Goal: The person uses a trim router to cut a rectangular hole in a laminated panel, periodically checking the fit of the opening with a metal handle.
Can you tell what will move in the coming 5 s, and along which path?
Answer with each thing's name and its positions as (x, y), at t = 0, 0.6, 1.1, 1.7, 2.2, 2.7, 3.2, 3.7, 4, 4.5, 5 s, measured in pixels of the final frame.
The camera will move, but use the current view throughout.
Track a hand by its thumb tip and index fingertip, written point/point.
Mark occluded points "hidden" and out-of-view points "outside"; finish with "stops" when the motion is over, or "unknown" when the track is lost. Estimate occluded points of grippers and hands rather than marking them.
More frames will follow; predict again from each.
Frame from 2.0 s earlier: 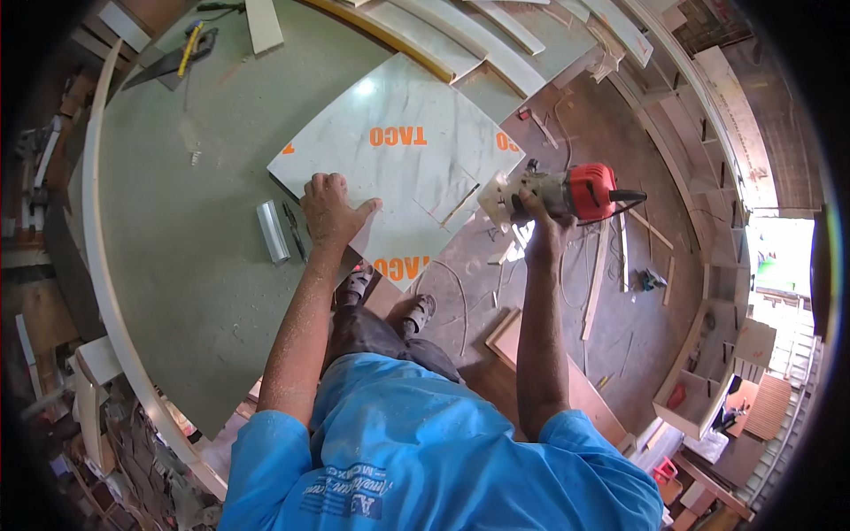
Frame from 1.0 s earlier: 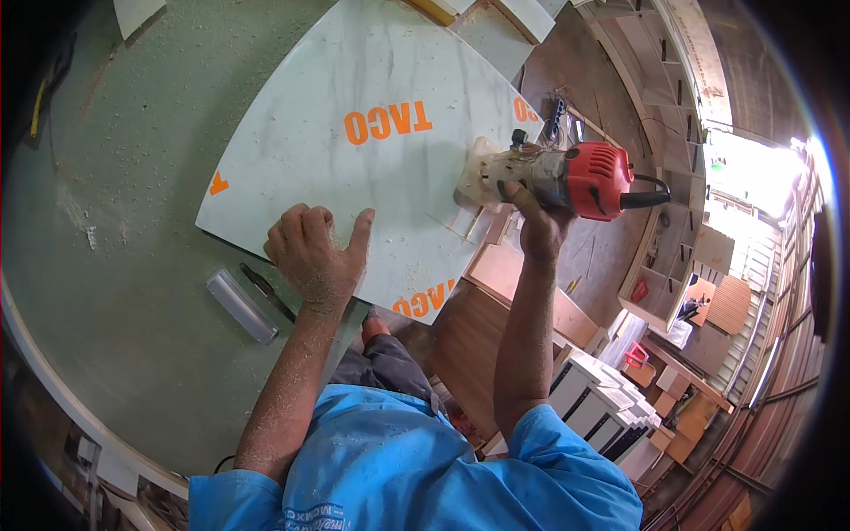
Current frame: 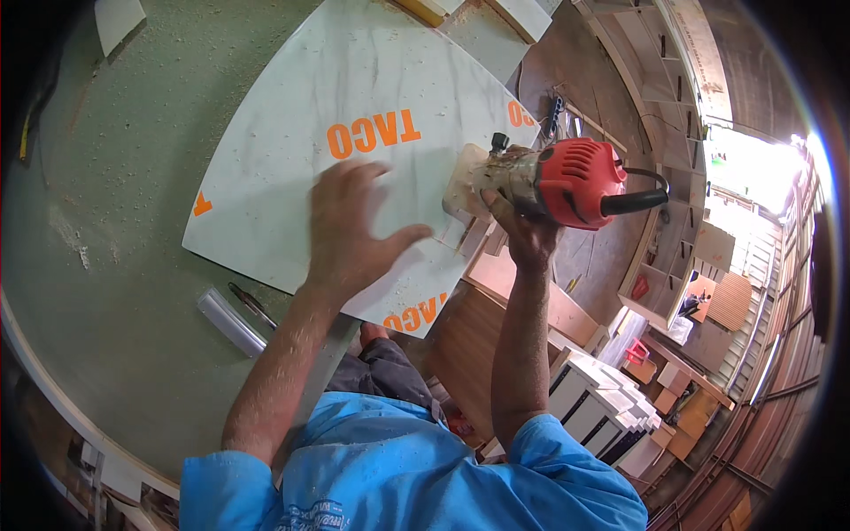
red and silver trim router: (542, 183) (545, 178) (523, 163) (502, 156) (506, 158) (488, 146) (490, 146) (493, 149) (494, 154) (453, 133) (458, 123)
left hand: (421, 229)/(385, 170) (492, 216)/(497, 159) (490, 219)/(503, 157) (480, 220)/(488, 156) (478, 221)/(487, 156) (476, 225)/(485, 170) (475, 222)/(481, 166) (479, 224)/(483, 170) (478, 222)/(482, 169) (450, 213)/(472, 147) (465, 222)/(492, 149)
right hand: (485, 198)/(513, 163) (496, 221)/(534, 170) (527, 244)/(537, 218) (521, 241)/(531, 219) (532, 242)/(551, 215) (519, 243)/(523, 228) (526, 239)/(519, 223) (530, 240)/(521, 233) (527, 238)/(519, 237) (511, 239)/(521, 230) (522, 241)/(520, 226)

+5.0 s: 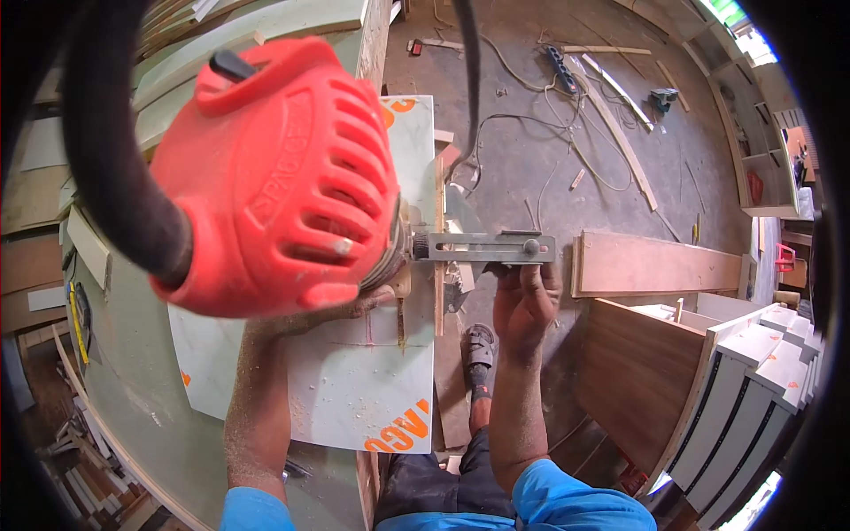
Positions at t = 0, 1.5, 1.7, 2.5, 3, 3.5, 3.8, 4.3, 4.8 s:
red and silver trim router: (299, 199) (398, 142) (474, 121) (561, 436) (549, 488) (520, 475) (605, 378) (526, 150) (432, 178)
left hand: (392, 305)/(364, 190) (348, 259)/(321, 171) (254, 245)/(256, 185) (585, 432)/(595, 387) (544, 485)/(544, 463) (539, 425)/(528, 404) (272, 236)/(252, 228) (226, 236)/(187, 234) (225, 237)/(183, 234)
right hand: (539, 263)/(522, 244) (337, 195)/(380, 129) (416, 151)/(440, 108) (516, 453)/(523, 386) (546, 510)/(525, 440) (514, 513)/(490, 446) (569, 426)/(567, 320) (483, 169)/(482, 130) (379, 202)/(410, 135)

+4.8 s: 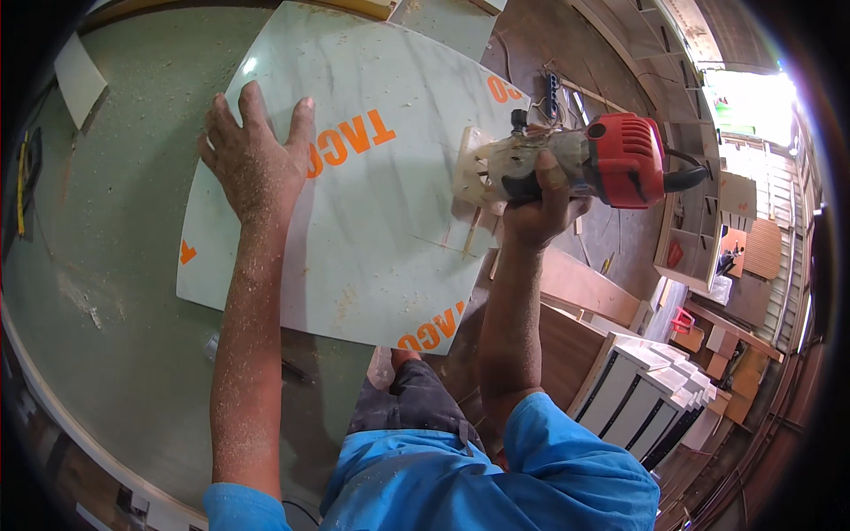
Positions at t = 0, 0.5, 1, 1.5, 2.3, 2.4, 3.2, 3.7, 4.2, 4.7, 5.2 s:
red and silver trim router: (574, 162) (561, 166) (567, 165) (568, 164) (645, 290) (635, 300) (628, 329) (622, 345) (633, 341) (592, 233) (566, 191)
rectangular metal handle: (212, 348) (212, 348) (212, 348) (212, 348) (212, 348) (212, 348) (250, 313) (442, 200) (451, 204) (437, 229) (454, 237)
right hand: (545, 157)/(561, 132) (531, 161)/(556, 131) (534, 160)/(567, 132) (531, 157)/(558, 131) (643, 287)/(632, 274) (637, 293)/(627, 284) (633, 322)/(622, 316) (628, 338)/(619, 331) (638, 333)/(629, 326) (598, 228)/(585, 226) (567, 189)/(553, 192)

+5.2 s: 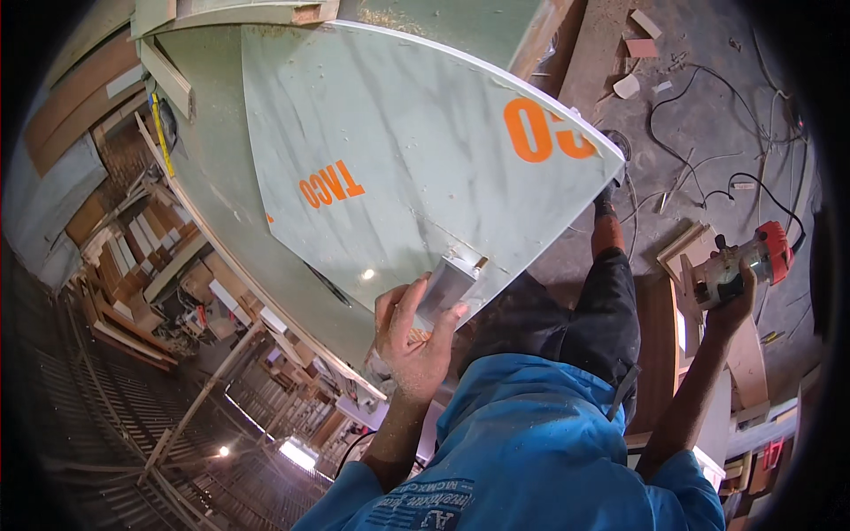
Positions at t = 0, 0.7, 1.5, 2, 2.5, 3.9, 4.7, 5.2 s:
red and silver trim router: (744, 263) (757, 234) (757, 212) (754, 226) (750, 222) hidden (762, 209) (773, 245)
rectangular metal handle: (444, 291) (449, 300) (453, 302) (450, 295) (452, 297) (469, 293) (445, 287) (446, 276)
left hand: (456, 307)/(425, 278) (462, 320)/(428, 290) (457, 321)/(434, 291) (460, 314)/(431, 282) (461, 316)/(431, 285) (487, 325)/(450, 283) (477, 305)/(444, 271) (477, 284)/(446, 254)
right hand: (744, 264)/(732, 249) (758, 234)/(742, 220) (756, 215)/(739, 201) (755, 227)/(739, 212) (753, 225)/(736, 211) (763, 166)/(748, 154) (766, 209)/(750, 181) (775, 243)/(756, 224)

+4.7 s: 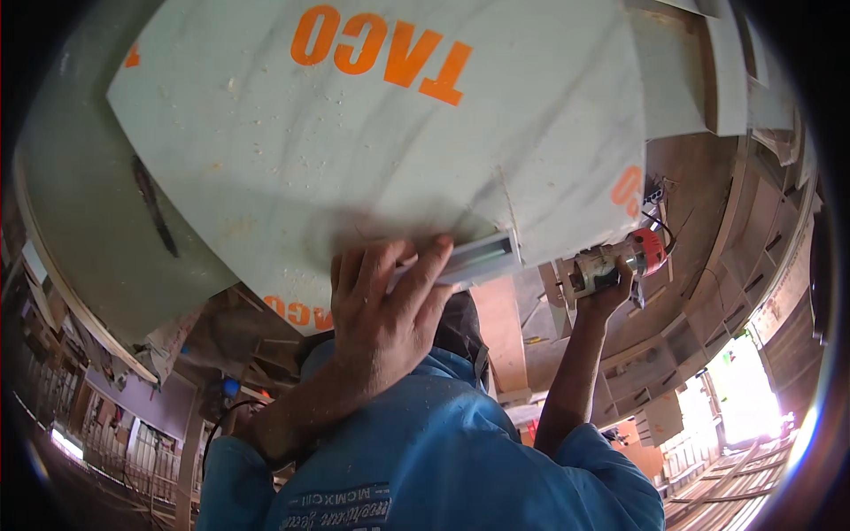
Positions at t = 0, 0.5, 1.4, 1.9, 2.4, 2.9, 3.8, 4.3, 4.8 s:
red and silver trim router: (618, 262) (618, 283) (578, 320) hidden hidden hidden (549, 301) (548, 368) (523, 461)
rectangular metal handle: (462, 262) (460, 239) (479, 252) (504, 246) (500, 254) (503, 261) (482, 262) (176, 120) (141, 150)
left hand: (445, 285)/(450, 240) (448, 261)/(445, 220) (451, 303)/(476, 258) (458, 298)/(479, 258) (452, 315)/(470, 275) (454, 311)/(472, 273) (431, 299)/(449, 278) (190, 158)/(177, 150) (158, 164)/(125, 157)
right hand: (623, 263)/(612, 243) (622, 283)/(607, 268) (580, 324)/(574, 309) (519, 297)/(533, 294) (519, 336)/(523, 329) (520, 336)/(522, 328) (534, 309)/(527, 293) (556, 380)/(546, 355) (528, 471)/(533, 444)

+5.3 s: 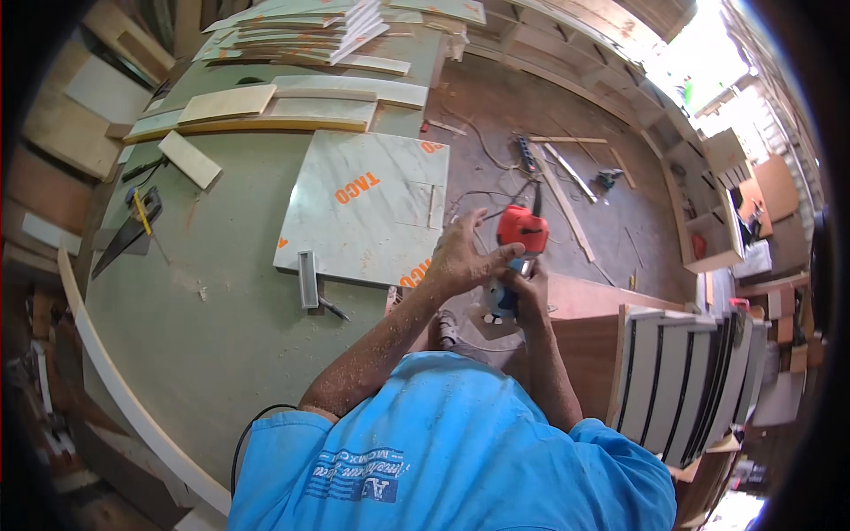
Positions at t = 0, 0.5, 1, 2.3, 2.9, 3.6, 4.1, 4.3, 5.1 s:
red and silver trim router: (514, 256) (520, 279) (516, 263) (487, 263) (498, 184) (454, 192) (445, 191) stops
left hand: (514, 252)/(476, 211) (547, 283)/(518, 244) (547, 261)/(515, 230) (486, 213)/(485, 210) (332, 177)/(315, 177) (311, 163)/(300, 167) stops
right hand: (500, 272)/(506, 253) (507, 303)/(514, 272) (501, 294)/(495, 276) (478, 300)/(469, 281) (477, 188)/(483, 183) (435, 195)/(448, 185) (426, 197)/(446, 179) stops

